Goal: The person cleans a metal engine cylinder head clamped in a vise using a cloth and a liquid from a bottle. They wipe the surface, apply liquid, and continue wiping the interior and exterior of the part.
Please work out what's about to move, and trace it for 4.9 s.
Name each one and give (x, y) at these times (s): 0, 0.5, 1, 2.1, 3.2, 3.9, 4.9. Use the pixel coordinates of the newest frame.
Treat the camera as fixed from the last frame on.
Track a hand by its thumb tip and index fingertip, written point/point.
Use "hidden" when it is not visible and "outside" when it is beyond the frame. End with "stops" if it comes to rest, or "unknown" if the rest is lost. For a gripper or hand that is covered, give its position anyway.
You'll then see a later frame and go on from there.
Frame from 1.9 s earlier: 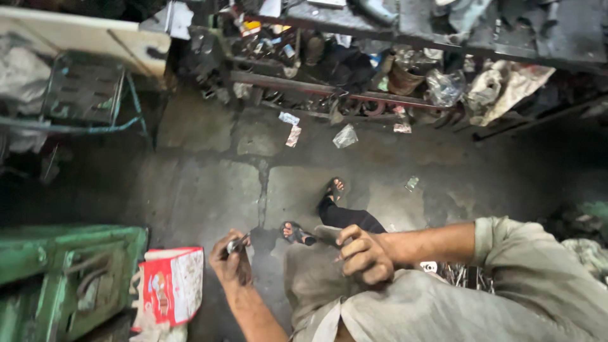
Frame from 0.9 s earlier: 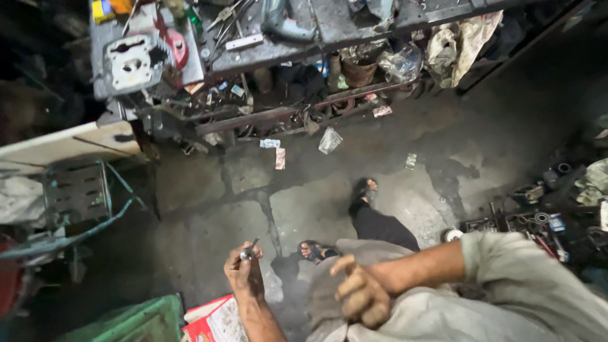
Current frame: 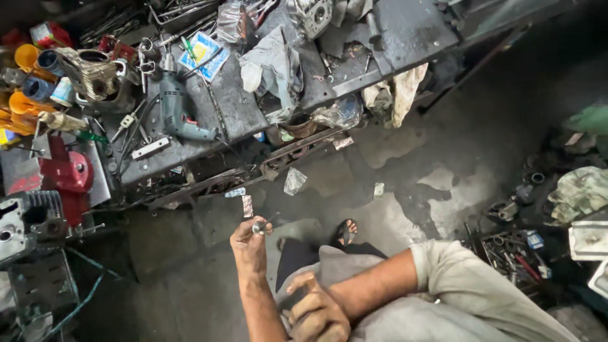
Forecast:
metal engine valve: (259, 228) (264, 150) (240, 81) (246, 81) (268, 212) (143, 248) (88, 170)
dark grey cloth: (351, 11) (351, 11) (351, 11) outside (288, 182) (176, 234) (85, 192)
left hand: (259, 232)/(259, 221) (262, 156)/(262, 148) (237, 88)/(238, 81) (251, 83)/(243, 80) (274, 226)/(259, 223) (138, 264)/(116, 278) outside
right hand: outside (335, 200)/(339, 197) (273, 123)/(277, 117) outside (244, 199)/(255, 214) (151, 253)/(141, 268) (72, 179)/(68, 175)

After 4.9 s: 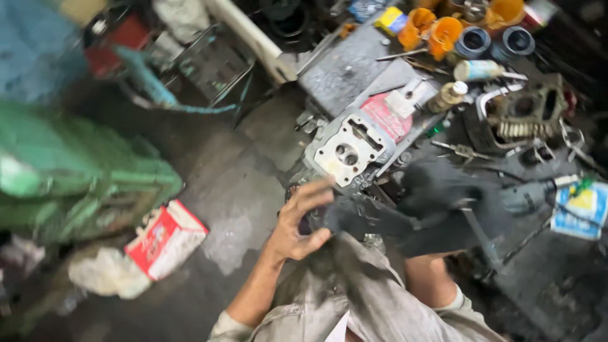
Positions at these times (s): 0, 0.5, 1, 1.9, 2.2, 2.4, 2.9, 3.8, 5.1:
metal engine valve: (477, 231) (473, 245) (407, 249) (429, 197) (425, 190) (416, 227) (416, 178) (408, 180) (418, 192)
dark grey cloth: (432, 211) (433, 223) (404, 221) (423, 194) (421, 191) (426, 194) (413, 177) (383, 163) (376, 160)
left hand: (330, 228)/(332, 202) (375, 229)/(382, 213) (392, 210)/(441, 160) (421, 217)/(424, 212) (406, 219)/(416, 218) (392, 264)/(395, 260) (406, 202)/(399, 199) (401, 205)/(392, 202) (404, 214)/(403, 214)
right hand: (452, 203)/(448, 186) (467, 242)/(461, 215) (425, 257)/(414, 205) (387, 205)/(394, 199) (398, 206)/(424, 207) (433, 203)/(438, 182) (392, 203)/(417, 185) (413, 203)/(403, 182) (405, 208)/(397, 205)

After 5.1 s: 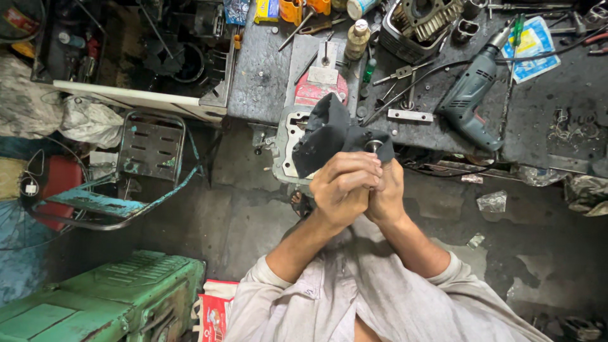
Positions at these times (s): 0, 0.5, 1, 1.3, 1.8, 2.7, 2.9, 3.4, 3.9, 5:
metal engine valve: (374, 149) (336, 103) (309, 70) (313, 74) stops
dark grey cloth: (333, 136) (427, 165) (416, 177) (376, 197) (384, 183) (324, 175) (327, 172) (364, 192) (362, 215) (374, 153)
left hand: (376, 173)/(373, 176) (332, 170)/(344, 162) (311, 68)/(309, 54) (339, 190)/(364, 156) (343, 204)/(345, 194) (307, 173)/(297, 169) (310, 177)/(294, 176) (347, 208)/(344, 194) (329, 214)/(327, 206) (388, 214)/(402, 210)
right hand: (382, 159)/(375, 162) (504, 164)/(478, 138) (468, 178)/(442, 153) (401, 194)/(397, 194) (407, 178)/(405, 171) (332, 172)/(328, 148) (337, 169)/(328, 152) (390, 183)/(389, 181) (399, 227)/(396, 215) (390, 143)/(382, 142)

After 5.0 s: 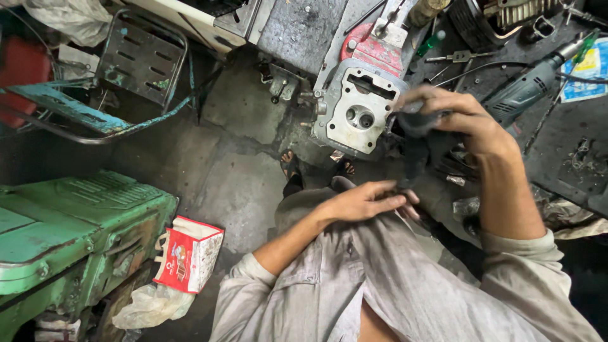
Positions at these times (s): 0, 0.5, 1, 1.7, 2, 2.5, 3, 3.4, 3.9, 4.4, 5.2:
dark grey cloth: (416, 138) (440, 143) (435, 110) (421, 141) (426, 111) (382, 134) (418, 92) (393, 116) (383, 101) (383, 102) (390, 145)
left hand: (403, 204)/(416, 202) (390, 208)/(398, 206) (391, 209)/(402, 205) (378, 206)/(389, 202) (372, 199)/(384, 195) (332, 155)/(327, 138) (329, 147)/(317, 108) (327, 144)/(315, 109) (325, 140)/(316, 107) (329, 142)/(313, 108) (331, 144)/(305, 106)
right hand: (438, 131)/(428, 128) (377, 141)/(379, 125) (377, 138)/(382, 120) (406, 132)/(390, 132) (392, 139)/(383, 122) (376, 140)/(373, 119) (391, 143)/(368, 124) (404, 144)/(387, 116) (409, 120)/(381, 107) (411, 126)/(387, 105) (374, 135)/(375, 126)

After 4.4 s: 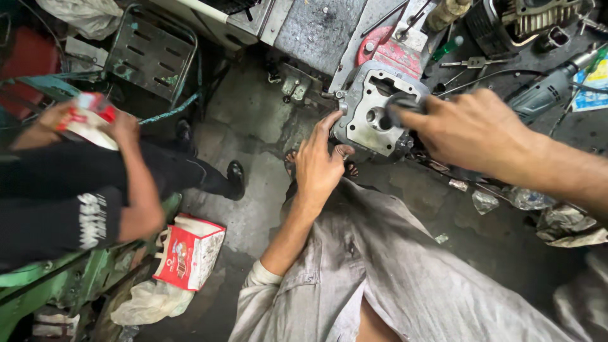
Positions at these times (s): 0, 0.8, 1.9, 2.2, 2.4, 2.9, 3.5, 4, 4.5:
dark grey cloth: (407, 106) (410, 150) (422, 194) (424, 184) (461, 155) (473, 141) (413, 152) (416, 145) (428, 136)
left hand: (350, 145)/(336, 110) (351, 147)/(327, 108) (366, 159)/(365, 151) (352, 86)/(352, 80) (351, 88)/(352, 77) (351, 92)/(352, 83) (355, 95)/(357, 88) (356, 94)/(354, 85) (355, 93)/(348, 80)
right hand: (435, 132)/(410, 109) (394, 139)/(394, 130) (492, 222)/(482, 210) (419, 176)/(417, 167) (394, 161)/(397, 143) (416, 160)/(408, 135) (405, 150)/(402, 134) (404, 148)/(389, 133) (400, 153)/(420, 147)

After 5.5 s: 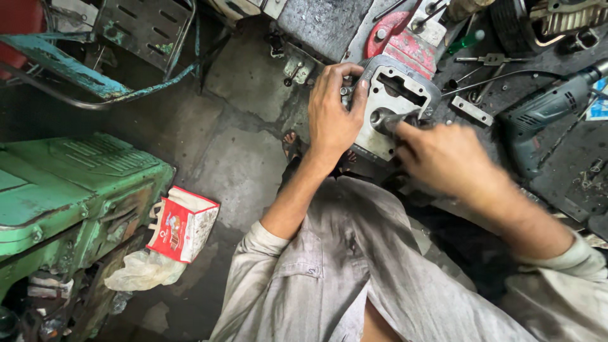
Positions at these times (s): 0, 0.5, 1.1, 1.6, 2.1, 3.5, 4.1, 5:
dark grey cloth: (409, 128) (429, 118) (452, 114) (453, 106) (370, 180) (405, 201) (451, 214) (449, 114)
left hand: (363, 84)/(357, 71) (362, 82)/(354, 72) (365, 80)/(358, 68) (365, 80)/(358, 68) (357, 86)/(360, 77) (414, 187)/(408, 186) (378, 194)/(377, 191) (376, 83)/(378, 79)
right hand: (403, 151)/(406, 136) (420, 155)/(417, 139) (414, 152)/(414, 143) (426, 150)/(403, 124) (400, 140)/(393, 136) (452, 210)/(464, 168) (444, 217)/(433, 206) (431, 153)/(413, 136)

